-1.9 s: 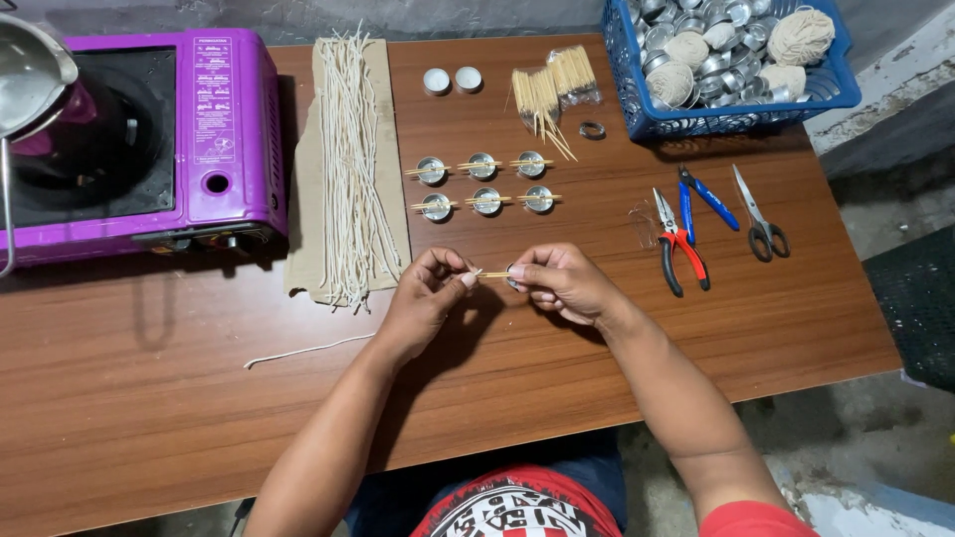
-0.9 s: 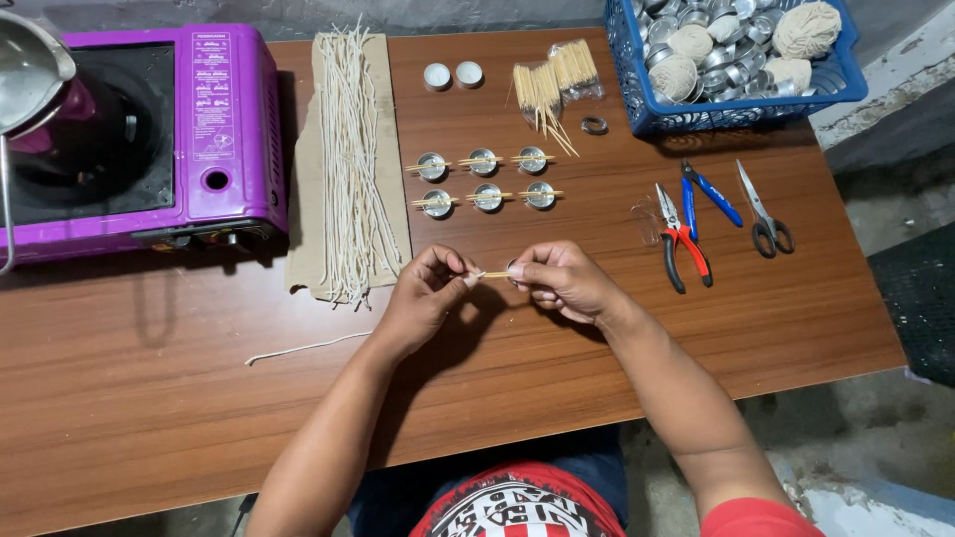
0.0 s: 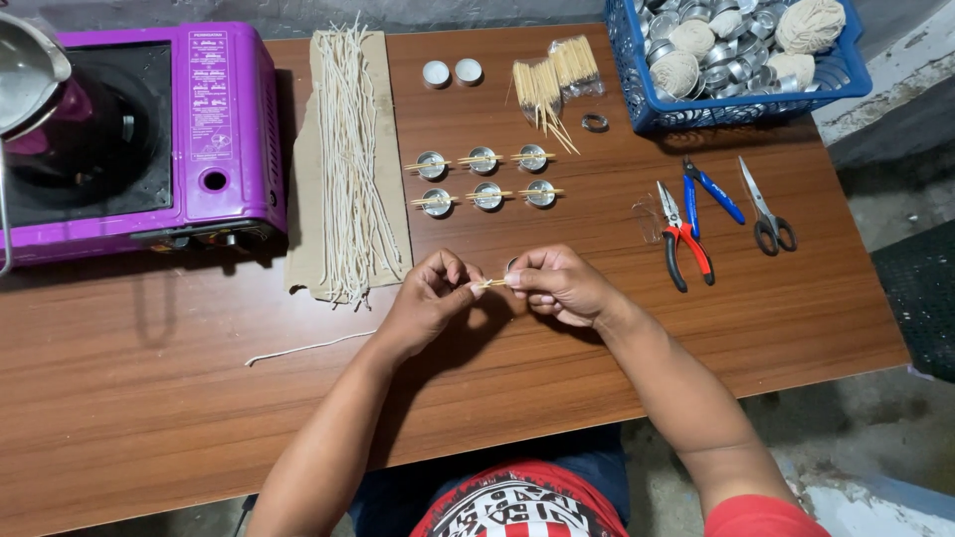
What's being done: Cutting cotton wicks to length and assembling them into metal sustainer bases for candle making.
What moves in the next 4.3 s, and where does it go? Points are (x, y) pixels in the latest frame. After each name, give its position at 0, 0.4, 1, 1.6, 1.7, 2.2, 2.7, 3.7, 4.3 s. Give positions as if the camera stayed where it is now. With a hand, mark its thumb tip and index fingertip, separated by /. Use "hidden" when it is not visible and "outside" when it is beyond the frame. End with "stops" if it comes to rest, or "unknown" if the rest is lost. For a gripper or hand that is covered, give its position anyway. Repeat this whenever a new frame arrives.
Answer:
left hand: (484, 288)/(455, 280) (489, 294)/(459, 281) (480, 285)/(477, 265) (475, 286)/(473, 278) (475, 285)/(471, 280) (474, 287)/(472, 281) (479, 290)/(476, 285) stops

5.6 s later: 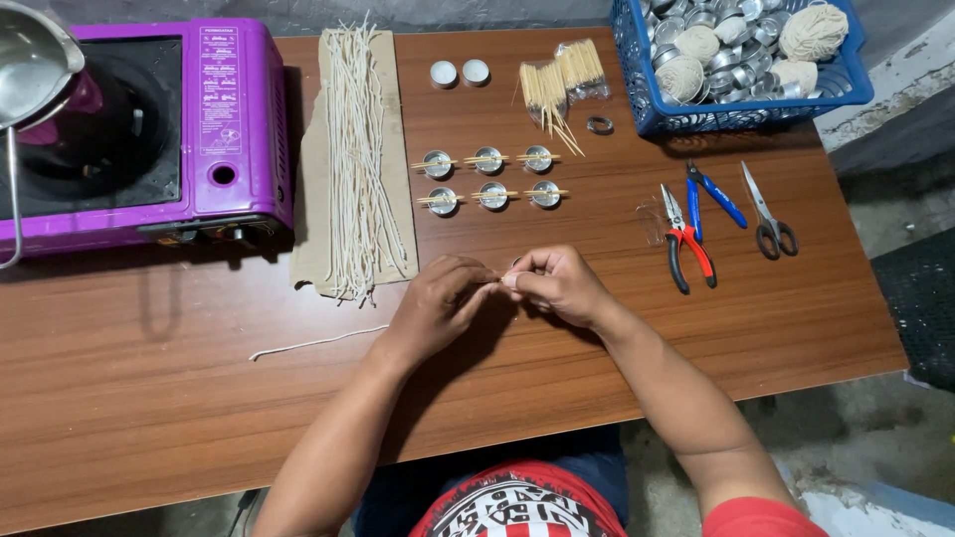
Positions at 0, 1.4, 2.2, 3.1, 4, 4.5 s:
pair of wooden toothpicks: (497, 280) (522, 272) (523, 272) (529, 272) (577, 238) (605, 206)
short white wick piece: hidden (527, 271) (526, 270) (529, 270) (578, 237) (605, 205)
small aluminum tealight cup: hidden (527, 271) (527, 271) (530, 270) (578, 237) (605, 206)
left hand: (494, 286)/(497, 276) (500, 280)/(505, 272) (499, 287)/(496, 274) (497, 290)/(494, 273) (473, 292)/(471, 274) (475, 293)/(471, 278)
right hand: (507, 283)/(503, 280) (546, 265)/(542, 265) (554, 266)/(549, 265) (530, 297)/(525, 256) (574, 264)/(573, 224) (601, 229)/(601, 190)

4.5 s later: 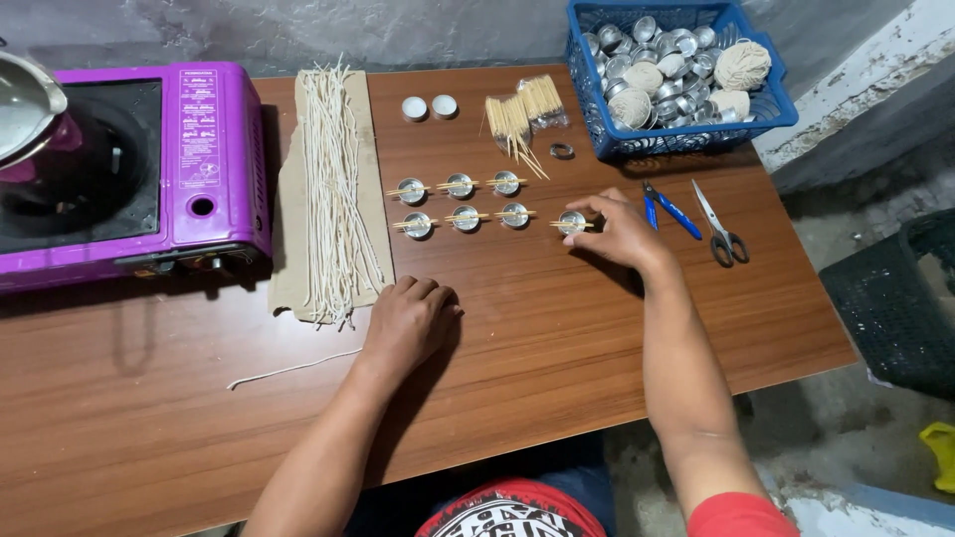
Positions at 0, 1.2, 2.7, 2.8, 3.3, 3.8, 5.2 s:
pair of wooden toothpicks: (571, 224) (425, 257) stops
short white wick piece: (571, 222) (427, 256) stops
small aluminum tealight cup: (571, 224) (426, 257) stops
long white cotton wick: (310, 364) (310, 364) (310, 364) (310, 364) (310, 364) (310, 364) (352, 338)
left hand: (453, 311)/(448, 296) (464, 340)/(466, 333) (472, 341)/(464, 329) (474, 340)/(465, 328) (473, 340)/(466, 327) (471, 341)/(465, 326) (428, 334)/(423, 326)
right hand: (569, 245)/(567, 209) (419, 279)/(417, 239) (442, 272)/(443, 255) (442, 271)/(444, 256) (444, 264)/(445, 256) (443, 264)/(445, 252) (599, 221)/(599, 215)

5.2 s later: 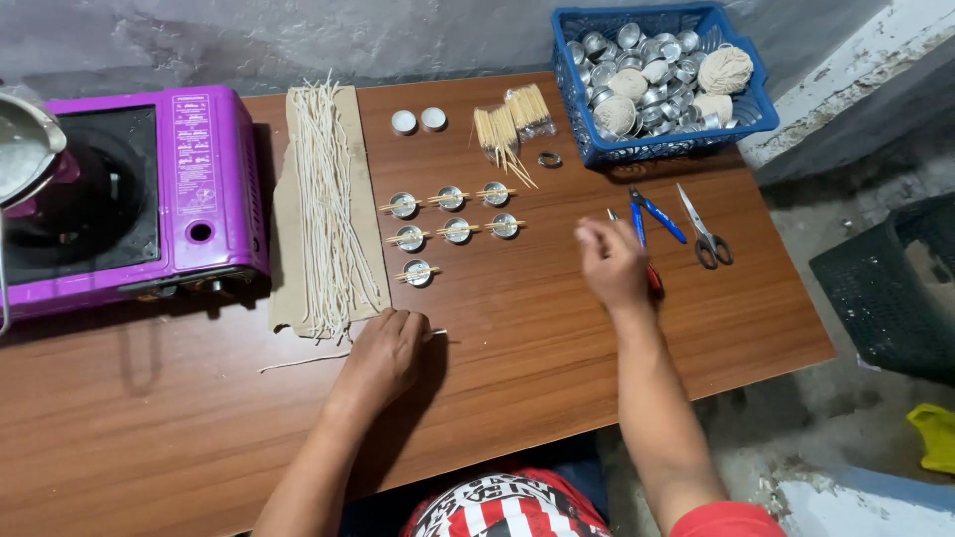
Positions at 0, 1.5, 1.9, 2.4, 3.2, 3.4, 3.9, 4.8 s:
long white cotton wick: (346, 354) (338, 355) (344, 353) (334, 351) (341, 374) stops
black-handled scissors: (704, 234) (682, 220) (496, 328) (471, 359) (454, 356) stops
left hand: (420, 345)/(415, 337) (423, 322)/(412, 321) (417, 319)/(411, 315) (415, 319)/(408, 319) (425, 332)/(422, 326) stops
right hand: (582, 230)/(581, 225) (650, 246)/(669, 227) (491, 355)/(491, 332) (470, 385)/(470, 372) (450, 383)/(451, 364) stops

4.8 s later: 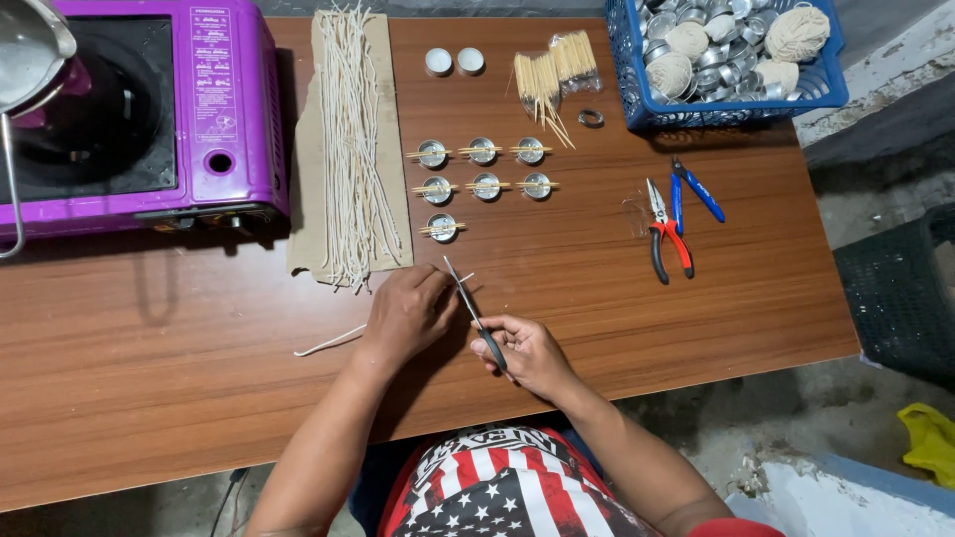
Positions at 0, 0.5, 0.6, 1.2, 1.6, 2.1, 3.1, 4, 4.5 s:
long white cotton wick: (364, 327) (363, 328) (363, 329) (363, 334) (365, 337) (348, 322) (329, 332) stops
black-handled scissors: (477, 319) (477, 321) (478, 322) (478, 322) (479, 322) (485, 324) (751, 228) (739, 215) (741, 223)
left hand: (455, 290)/(447, 287) (455, 290)/(448, 290) (454, 292)/(446, 291) (456, 295)/(448, 294) (462, 297)/(452, 296) (440, 303)/(433, 299) (425, 300)/(429, 296) (441, 294)/(435, 292) (442, 294)/(437, 292)
right hand: (473, 347)/(474, 326) (471, 348)/(473, 329) (472, 348)/(473, 329) (472, 348)/(475, 330) (474, 345)/(476, 330) (482, 355)/(481, 335) (745, 241)/(743, 235) (737, 226)/(738, 218) (622, 190)/(625, 182)

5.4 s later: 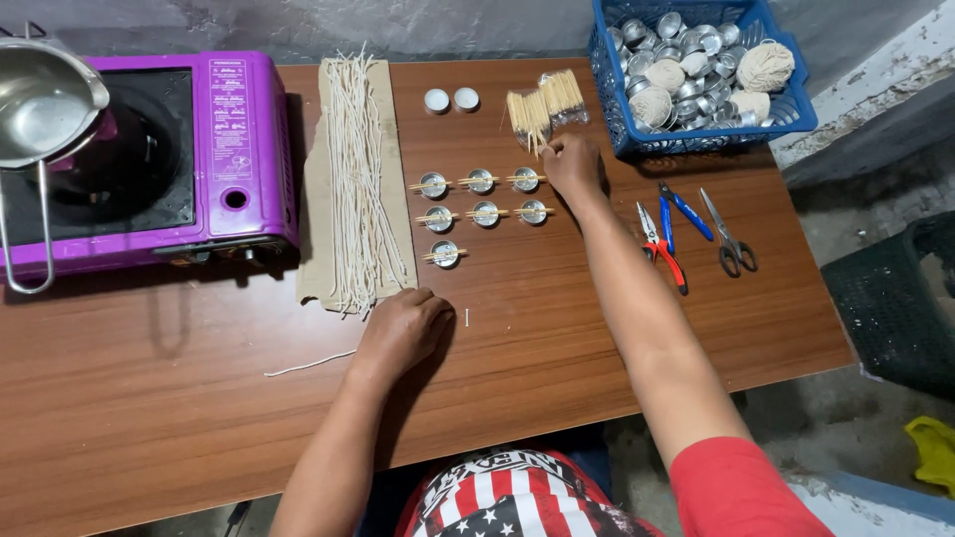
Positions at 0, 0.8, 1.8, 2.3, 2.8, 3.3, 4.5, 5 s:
pair of wooden toothpicks: hidden hidden hidden (547, 157) (553, 166) (486, 270) (481, 295) (480, 307)
left hand: (448, 317)/(441, 316) (446, 318)/(442, 315) (446, 318)/(442, 315) (446, 319)/(441, 315) (445, 316)/(442, 313) (474, 272)/(468, 258) (460, 281)/(450, 276) (480, 314)/(464, 294)
right hand: (543, 157)/(544, 155) (552, 154)/(549, 153) (548, 158)/(546, 162) (558, 156)/(553, 158) (566, 185)/(561, 182) (491, 282)/(485, 280) (496, 303)/(490, 297) (501, 316)/(495, 311)

